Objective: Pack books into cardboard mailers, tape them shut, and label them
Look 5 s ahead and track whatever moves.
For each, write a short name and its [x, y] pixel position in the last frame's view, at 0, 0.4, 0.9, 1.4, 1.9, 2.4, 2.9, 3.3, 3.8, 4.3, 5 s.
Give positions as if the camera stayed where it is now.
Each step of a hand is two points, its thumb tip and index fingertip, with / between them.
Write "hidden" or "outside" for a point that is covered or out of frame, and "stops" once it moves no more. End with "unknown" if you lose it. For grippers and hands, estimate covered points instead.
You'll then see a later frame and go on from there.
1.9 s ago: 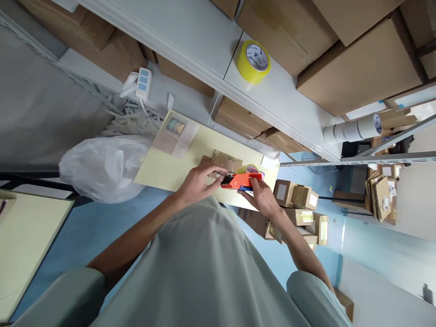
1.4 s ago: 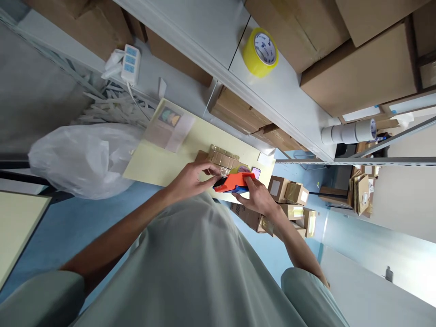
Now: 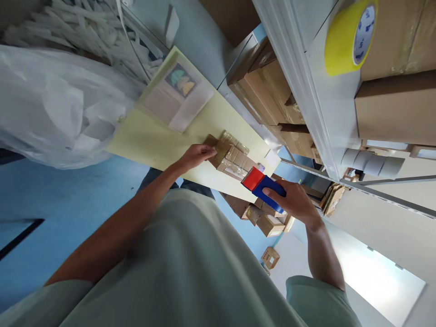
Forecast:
orange and blue tape dispenser: [263, 188] [263, 185] [261, 188] [262, 186] [247, 175] [244, 174] [261, 181] [251, 176] [249, 174] [243, 173] [241, 176]
small cardboard box with white label: [232, 158] [232, 158] [232, 158] [238, 161] [245, 164] [249, 165] [251, 168] [252, 168] [251, 169] [241, 167] [241, 168]
left hand: [220, 152]/[215, 154] [222, 153]/[220, 152] [226, 168]/[233, 152] [225, 167]/[234, 154] [227, 166]/[232, 153] [243, 165]/[239, 148] [242, 164]/[238, 146] [242, 164]/[239, 147] [242, 164]/[238, 147] [232, 160]/[230, 141] [233, 161]/[231, 143]
right hand: [262, 188]/[270, 195] [260, 185]/[267, 191] [258, 188]/[270, 198] [264, 187]/[273, 197] [255, 180]/[257, 178] [257, 179]/[255, 175] [273, 187]/[271, 186] [262, 182]/[262, 180] [258, 182]/[257, 181] [251, 181]/[253, 180] [248, 184]/[251, 183]

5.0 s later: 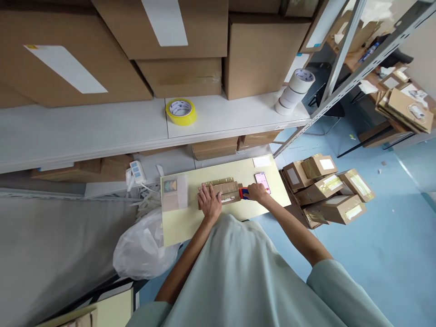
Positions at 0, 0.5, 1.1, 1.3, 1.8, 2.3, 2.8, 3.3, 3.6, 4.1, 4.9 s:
orange and blue tape dispenser: [248, 193] [247, 190] [250, 174] [245, 139] [233, 114] [237, 113] stops
left hand: [219, 192]/[210, 184] [219, 192]/[209, 184] [221, 183]/[213, 171] [231, 154]/[224, 138] [222, 144]/[223, 135] [209, 195]/[204, 195] [204, 197]/[208, 202] [207, 201]/[209, 198] [207, 207]/[208, 204] [209, 191]/[201, 185] [221, 194]/[218, 188]
right hand: [246, 195]/[251, 192] [247, 192]/[249, 191] [250, 175]/[255, 176] [246, 143]/[252, 139] [239, 119]/[238, 110] [233, 194]/[236, 193] [239, 186]/[238, 197] [244, 184]/[241, 187] [241, 195]/[241, 194] [238, 180]/[240, 176] [241, 184]/[242, 176]

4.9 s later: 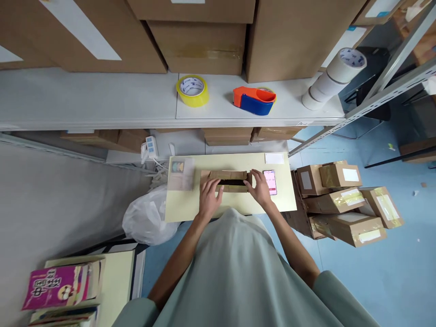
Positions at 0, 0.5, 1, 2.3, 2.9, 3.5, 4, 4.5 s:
small cardboard box with white label: [229, 182] [229, 182] [228, 179] [225, 183] [223, 183] [233, 177] [233, 177] [240, 180]
book in translucent white sleeve: [181, 174] [181, 174] [181, 174] [179, 172] [178, 173] [208, 184] [233, 192] [227, 182]
left hand: [222, 187]/[220, 180] [225, 194]/[228, 191] [222, 194]/[224, 192] [187, 175]/[170, 175] [184, 178]/[170, 174] [201, 195]/[181, 189] [226, 203]/[221, 191] [221, 187]/[216, 179]
right hand: [245, 181]/[248, 172] [242, 169]/[241, 165] [244, 164]/[241, 162] [237, 197]/[237, 192] [225, 190]/[225, 186] [221, 187]/[218, 181] [247, 188]/[239, 188] [248, 179]/[249, 176]

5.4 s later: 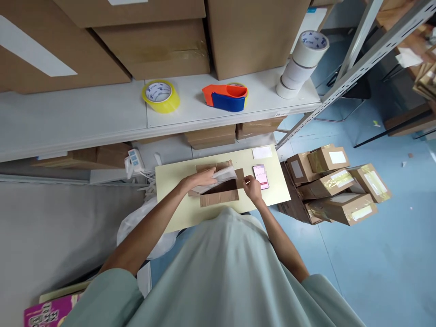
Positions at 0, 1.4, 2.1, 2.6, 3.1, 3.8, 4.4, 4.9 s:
book in translucent white sleeve: [218, 178] [208, 183] [208, 183] [208, 183] hidden hidden hidden hidden
left hand: [215, 182]/[216, 177] [193, 193]/[182, 181] [210, 201]/[203, 183] [207, 184]/[190, 167] [200, 185]/[198, 180] [210, 189]/[210, 185] [203, 176]/[205, 171] [186, 128]/[190, 127]
right hand: [244, 180]/[242, 181] [236, 183]/[236, 182] [233, 200]/[232, 188] [231, 178]/[235, 164] [233, 181]/[232, 176] [244, 182]/[243, 180] [241, 163]/[241, 161] [221, 106]/[226, 91]

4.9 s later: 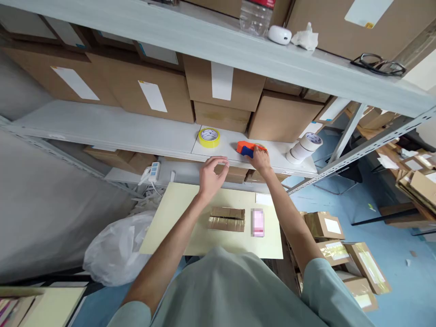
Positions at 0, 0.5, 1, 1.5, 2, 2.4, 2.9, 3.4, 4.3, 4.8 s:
orange and blue tape dispenser: [250, 150] [235, 184] [217, 210] [205, 227] [231, 222] [220, 212] [216, 210] [219, 214] [243, 219] [243, 219]
left hand: [227, 163]/[229, 164] [198, 199]/[202, 193] [191, 212]/[195, 205] [188, 219]/[192, 222] [193, 217]/[197, 220] [208, 214]/[211, 218] [211, 218]/[213, 215] [216, 222]/[220, 210] [216, 224]/[220, 213] [226, 216]/[221, 219]
right hand: [246, 155]/[253, 147] [234, 194]/[241, 185] [223, 220]/[225, 211] [204, 235]/[218, 226] [224, 222]/[239, 224] [213, 212]/[227, 212] [209, 211]/[223, 212] [213, 214]/[226, 215] [239, 219]/[248, 219] [240, 220]/[246, 218]

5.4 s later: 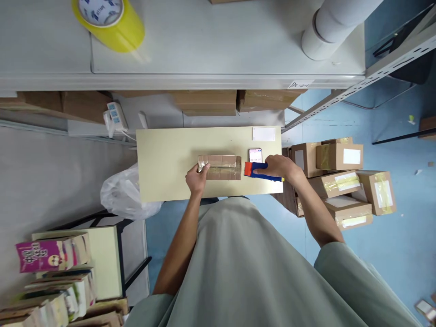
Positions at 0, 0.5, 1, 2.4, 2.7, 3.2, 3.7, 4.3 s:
orange and blue tape dispenser: [260, 170] [264, 171] [252, 170] [208, 182] [214, 193] [225, 187] [221, 179] [219, 176]
small cardboard box with white label: [220, 167] [220, 167] [219, 167] [182, 169] [181, 168] [180, 167] [179, 165] [180, 163]
left hand: [207, 164]/[206, 169] [208, 164]/[206, 171] [207, 164]/[205, 172] [163, 188]/[164, 179] [168, 178]/[164, 165] [194, 163]/[195, 152] [195, 162]/[194, 150] [197, 160]/[195, 151]
right hand: [253, 172]/[267, 172] [256, 175]/[270, 174] [250, 172]/[258, 169] [205, 186]/[209, 186] [211, 200]/[221, 192] [221, 195]/[228, 187] [221, 187]/[222, 177] [217, 185]/[219, 173]

